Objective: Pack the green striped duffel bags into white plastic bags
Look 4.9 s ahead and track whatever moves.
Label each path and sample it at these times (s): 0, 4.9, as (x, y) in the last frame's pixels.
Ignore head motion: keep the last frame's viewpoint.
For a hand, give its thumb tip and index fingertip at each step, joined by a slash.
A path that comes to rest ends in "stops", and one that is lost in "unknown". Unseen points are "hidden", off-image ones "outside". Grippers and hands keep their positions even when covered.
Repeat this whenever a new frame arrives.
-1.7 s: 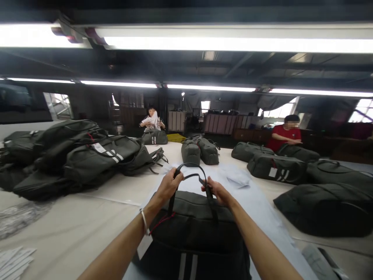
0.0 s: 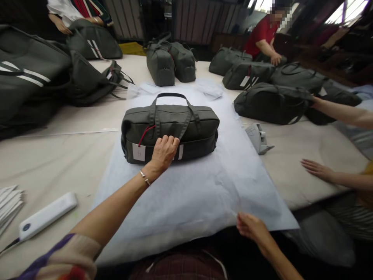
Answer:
green striped duffel bag: (170, 134) (142, 140)
white plastic wrapping bag: (186, 175) (177, 113)
left hand: (173, 146)/(175, 143) (156, 126)/(155, 105)
right hand: (238, 212)/(239, 222) (190, 95)/(191, 97)

